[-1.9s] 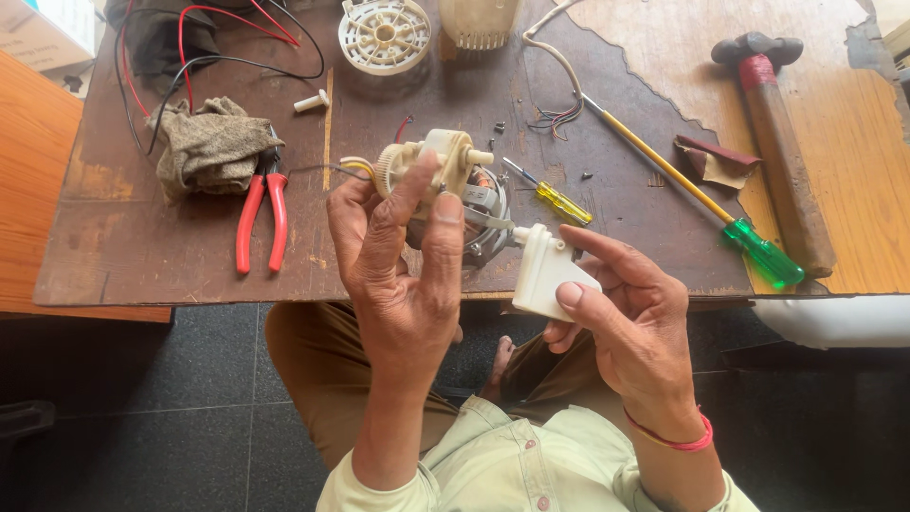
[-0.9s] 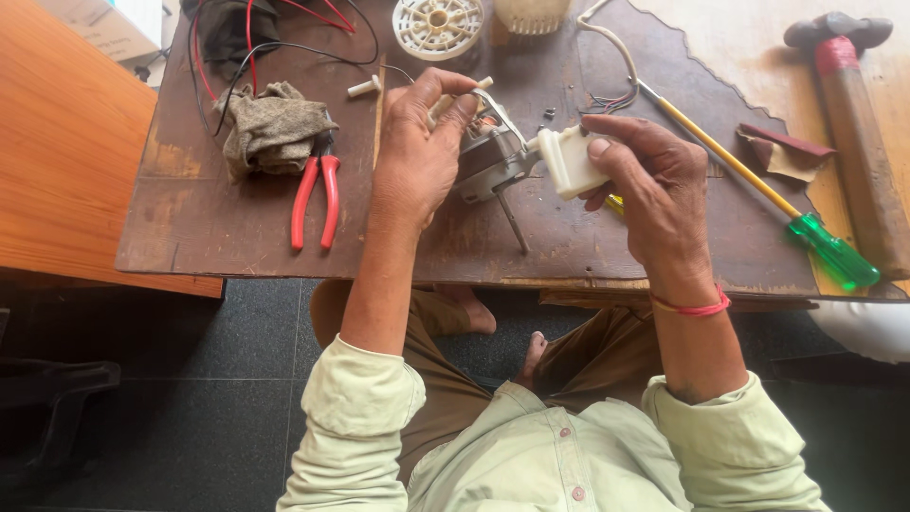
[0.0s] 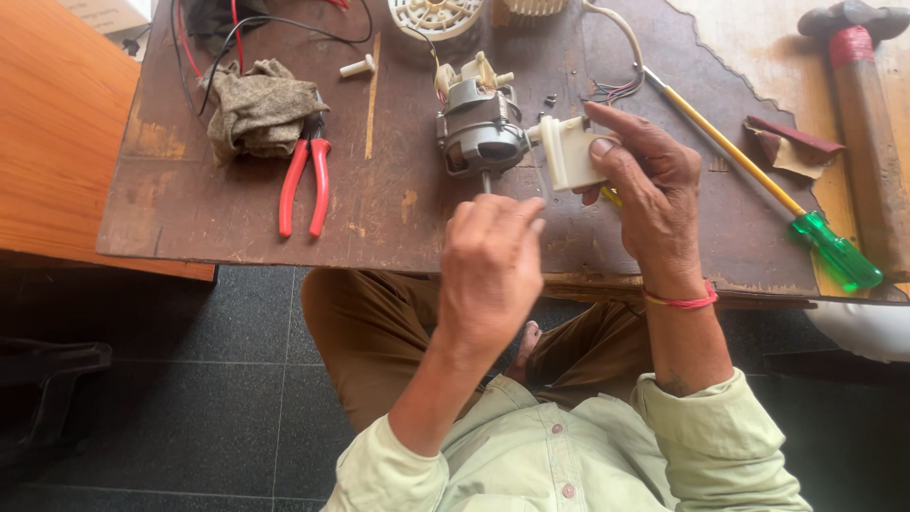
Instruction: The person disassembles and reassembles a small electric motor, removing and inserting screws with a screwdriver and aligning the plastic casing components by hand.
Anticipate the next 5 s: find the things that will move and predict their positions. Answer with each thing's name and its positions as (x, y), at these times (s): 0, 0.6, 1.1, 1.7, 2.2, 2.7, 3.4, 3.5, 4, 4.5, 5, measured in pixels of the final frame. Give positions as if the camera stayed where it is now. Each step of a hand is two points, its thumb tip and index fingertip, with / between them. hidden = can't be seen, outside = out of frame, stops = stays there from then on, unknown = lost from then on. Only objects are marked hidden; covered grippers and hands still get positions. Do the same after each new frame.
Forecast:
small electric motor with cream gearbox: (479, 121) (488, 122) (531, 120) (538, 132) (518, 126) (497, 140) (482, 167) (484, 164) (484, 162) (496, 166) (489, 162)
white plastic swivel bracket: (572, 152) (583, 152) (583, 141) (579, 166) (580, 173) (583, 243) (562, 255) (565, 252) (559, 280) stops
bent metal link arm: (536, 165) (547, 162) (549, 149) (552, 132) (553, 118) (563, 113) (517, 162) (519, 158) (519, 173) (528, 178) (519, 165)
left hand: (538, 226)/(540, 198) (539, 228)/(545, 198) (527, 92)/(534, 68) (545, 74)/(555, 48) (536, 85)/(498, 49) (475, 148)/(426, 44) (470, 185)/(427, 68) (469, 190)/(448, 78) (510, 194)/(471, 114) (515, 202)/(488, 131) (523, 198)/(485, 111)
right hand: (599, 146)/(589, 109) (613, 141)/(596, 117) (578, 139)/(595, 124) (557, 99)/(556, 84) (564, 95)/(564, 90) (576, 115)/(572, 103) (533, 159)/(533, 143) (530, 162)/(534, 147) (539, 175)/(540, 162) (546, 181)/(547, 172) (535, 176)/(532, 159)

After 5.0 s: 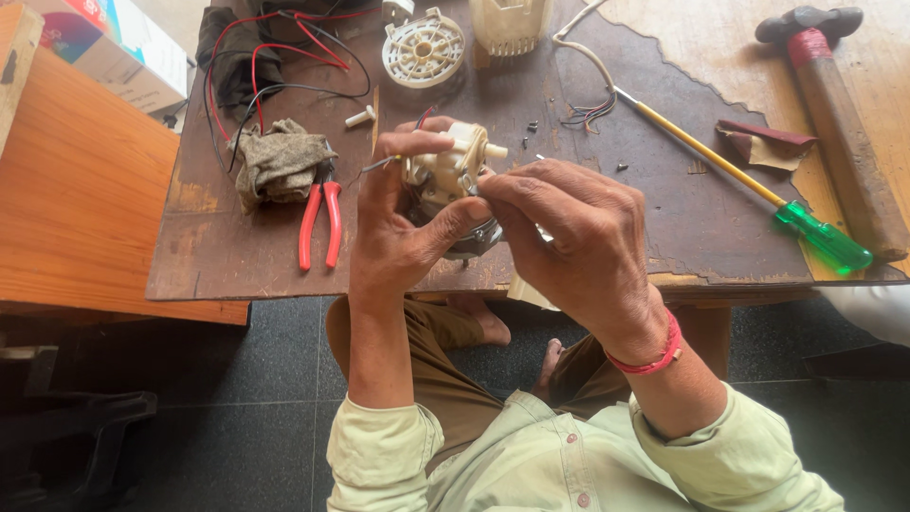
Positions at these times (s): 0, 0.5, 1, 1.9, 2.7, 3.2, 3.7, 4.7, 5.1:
small electric motor with cream gearbox: (455, 188) (456, 181) (441, 189) (432, 195) (429, 196) (428, 198) (439, 199) (434, 212) (440, 207)
white plastic swivel bracket: (529, 289) (531, 287) (525, 268) (532, 252) (530, 256) (529, 264) (524, 266) (512, 269) (523, 275)
bent metal link arm: (476, 188) hidden hidden (468, 204) (462, 206) (449, 213) (465, 215) (468, 305) (462, 286)
left hand: (486, 215)/(448, 145) (482, 201)/(443, 152) (457, 190)/(425, 158) (432, 182)/(402, 157) (427, 186)/(397, 159) (394, 212)/(389, 161) (410, 191)/(413, 164) (386, 185)/(396, 162) (390, 179)/(402, 154)
right hand: (493, 196)/(485, 181) (485, 195)/(484, 180) (537, 266)/(547, 204) (543, 286)/(556, 210) (542, 290)/(558, 216) (547, 304)/(557, 231) (476, 239)/(478, 201) (530, 284)/(548, 240) (518, 299)/(484, 295)

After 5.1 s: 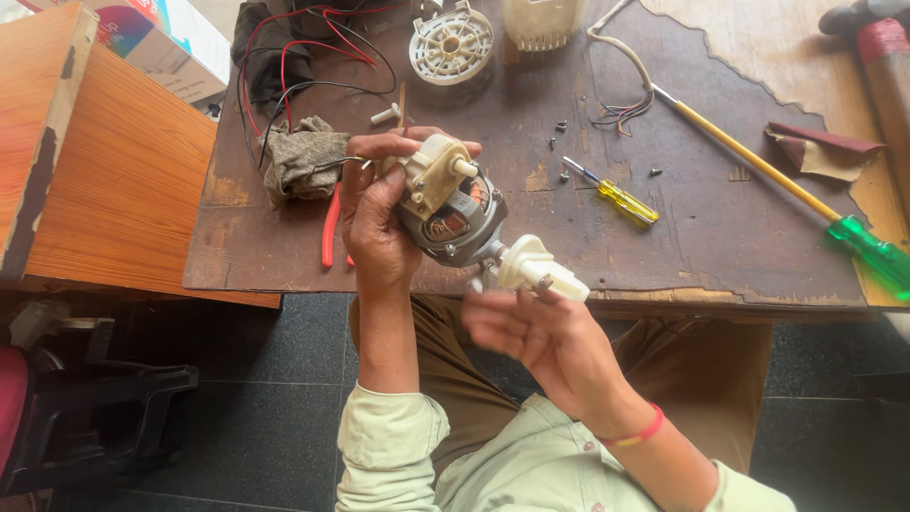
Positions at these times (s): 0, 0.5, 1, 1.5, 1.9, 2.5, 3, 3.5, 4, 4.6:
small electric motor with cream gearbox: (449, 202) (442, 200) (454, 197) (448, 194) (458, 184) (472, 206) (477, 220) (464, 227) (465, 212) (464, 206)
white plastic swivel bracket: (540, 270) (547, 264) (545, 274) (530, 269) (551, 248) (545, 247) (534, 275) (540, 273) (570, 244) (548, 274)
bent metal link arm: (478, 280) (491, 264) (520, 234) (488, 267) (484, 252) (529, 195) (520, 218) (507, 214) (497, 212) (513, 212)
left hand: (399, 174)/(410, 149) (396, 170)/(410, 152) (414, 167)/(426, 153) (408, 162)/(424, 149) (416, 161)/(432, 138) (464, 210)/(417, 134) (480, 250)/(452, 169) (461, 246)/(424, 187) (453, 221)/(425, 166) (425, 194)/(416, 146)
right hand: (535, 295)/(500, 290) (564, 267)/(523, 255) (604, 203)/(526, 222) (550, 287)/(481, 293) (495, 337)/(502, 255) (537, 214)/(546, 167) (530, 225)/(524, 205) (525, 225)/(522, 206) (506, 222)/(504, 203) (513, 221)/(518, 200)

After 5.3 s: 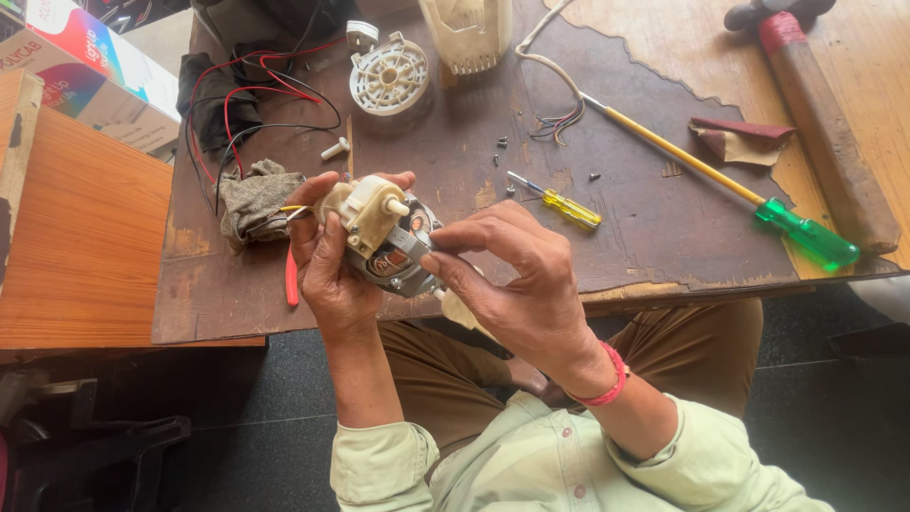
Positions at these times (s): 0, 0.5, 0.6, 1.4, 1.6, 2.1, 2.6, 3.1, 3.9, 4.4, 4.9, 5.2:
small electric motor with cream gearbox: (390, 233) (389, 243) (389, 243) (373, 239) (371, 242) (365, 243) (370, 255) (384, 255) (393, 244) (401, 239) (367, 243) (369, 225)
white plastic swivel bracket: (462, 311) (468, 332) (463, 328) (460, 312) (461, 306) (459, 295) (461, 320) (474, 322) (479, 285) (478, 312) (451, 298) (484, 268)
bent metal link arm: (432, 249) (419, 248) (415, 253) (434, 226) (423, 219) (413, 208) (413, 235) (426, 239) (395, 262) (401, 245) (403, 251) (405, 242)
left hand: (330, 216)/(331, 172) (339, 224)/(345, 190) (337, 230)/(344, 193) (312, 226)/(314, 191) (305, 232)/(306, 198) (301, 236)/(302, 203) (304, 239)/(309, 209) (324, 238)/(333, 206) (354, 228)/(354, 197) (365, 219)/(367, 188) (378, 222)/(340, 199) (387, 210)/(341, 194)
right hand: (429, 265)/(440, 239) (423, 271)/(431, 246) (415, 275)/(425, 250) (437, 249)/(442, 219) (425, 234)/(429, 206) (416, 231)/(415, 205) (414, 251)/(418, 225) (433, 253)/(433, 229) (410, 273)/(412, 265) (415, 253)/(412, 240) (486, 269)/(484, 214) (500, 269)/(495, 220)

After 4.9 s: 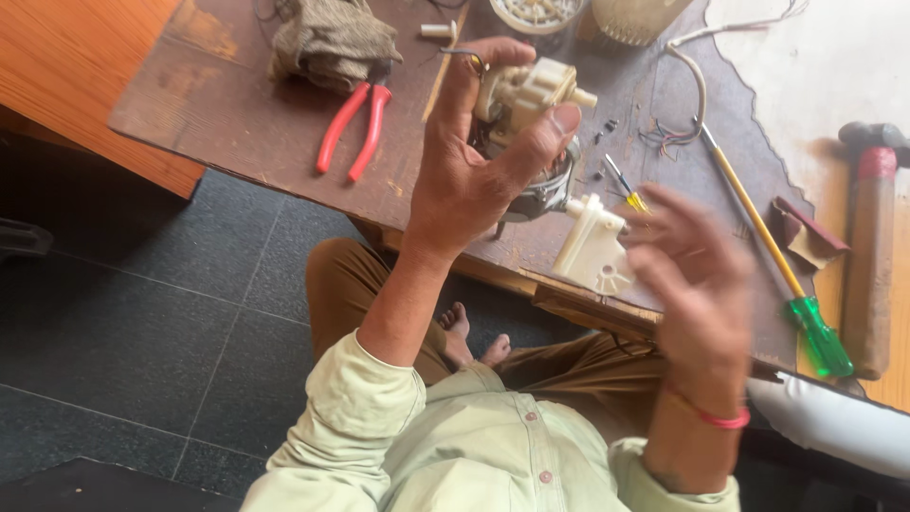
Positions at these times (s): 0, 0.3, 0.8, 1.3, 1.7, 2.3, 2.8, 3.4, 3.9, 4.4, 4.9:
small electric motor with cream gearbox: (529, 139) (557, 120) (539, 125) (540, 127) (539, 125) (556, 133) (562, 137) (563, 133) stops
white plastic swivel bracket: (594, 249) (610, 232) (607, 237) (618, 221) (614, 214) (647, 227) (639, 225) (625, 206) (645, 169) (662, 178) (653, 178)
bent metal link arm: (567, 171) (588, 162) (572, 158) (581, 150) (572, 133) (597, 152) (632, 143) (616, 181) (562, 252) (542, 260) (575, 236)
left hand: (565, 122)/(530, 68) (593, 114)/(550, 63) (569, 107)/(531, 60) (563, 107)/(527, 48) (540, 83)/(503, 34) (576, 122)/(528, 56) (537, 99)/(540, 62) (561, 101)/(553, 66) (559, 94)/(553, 63) (556, 92)/(548, 74) (554, 97)/(544, 74)
right hand: (628, 237)/(647, 178) (642, 244)/(645, 189) (587, 274)/(608, 220) (631, 260)/(634, 221) (617, 270)/(622, 236) (683, 236)/(721, 208) (626, 163)/(646, 131) (622, 190)/(630, 170) (577, 279)/(570, 264) (565, 266)/(555, 254) (588, 264)/(566, 250)

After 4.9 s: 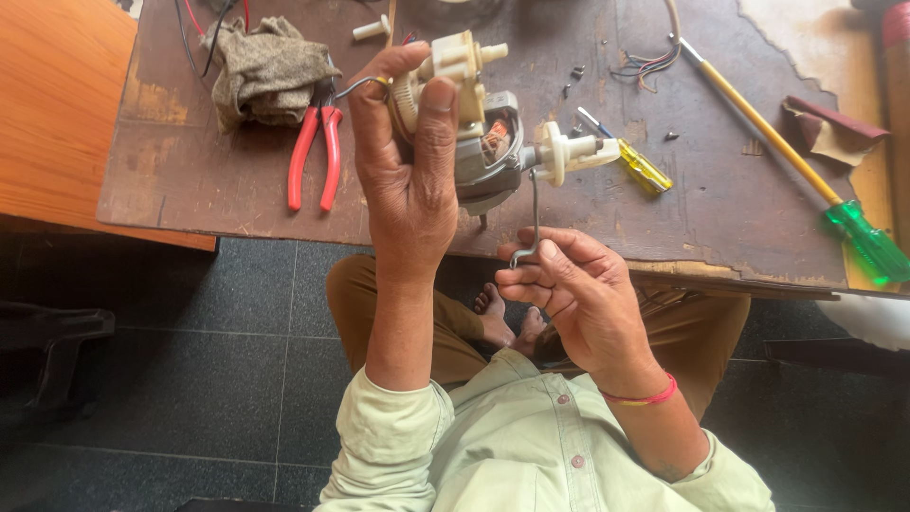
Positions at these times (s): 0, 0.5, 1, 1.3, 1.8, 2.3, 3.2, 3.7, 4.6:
small electric motor with cream gearbox: (473, 128) (480, 128) (484, 129) (494, 130) (498, 140) (479, 139) (481, 142) (475, 140) (473, 144)
white plastic swivel bracket: (573, 152) (583, 153) (590, 159) (577, 145) (570, 168) (556, 178) (593, 163) (600, 140) (600, 152)
bent metal link arm: (535, 220) (545, 224) (564, 187) (563, 166) (573, 164) (556, 144) hidden hidden hidden
left hand: (445, 102)/(432, 81) (444, 97)/(435, 77) (462, 110)/(442, 79) (464, 166)/(441, 80) (474, 178)/(457, 90) (469, 160)/(449, 80) (440, 178)/(418, 84) stops
right hand: (553, 247)/(530, 236) (560, 273)/(566, 211) (569, 214)/(574, 193) (573, 164)/(581, 141) (588, 162)/(596, 129) (588, 128)/(583, 98) (618, 179)/(625, 133) (623, 128)/(635, 87) (621, 160)/(641, 113)

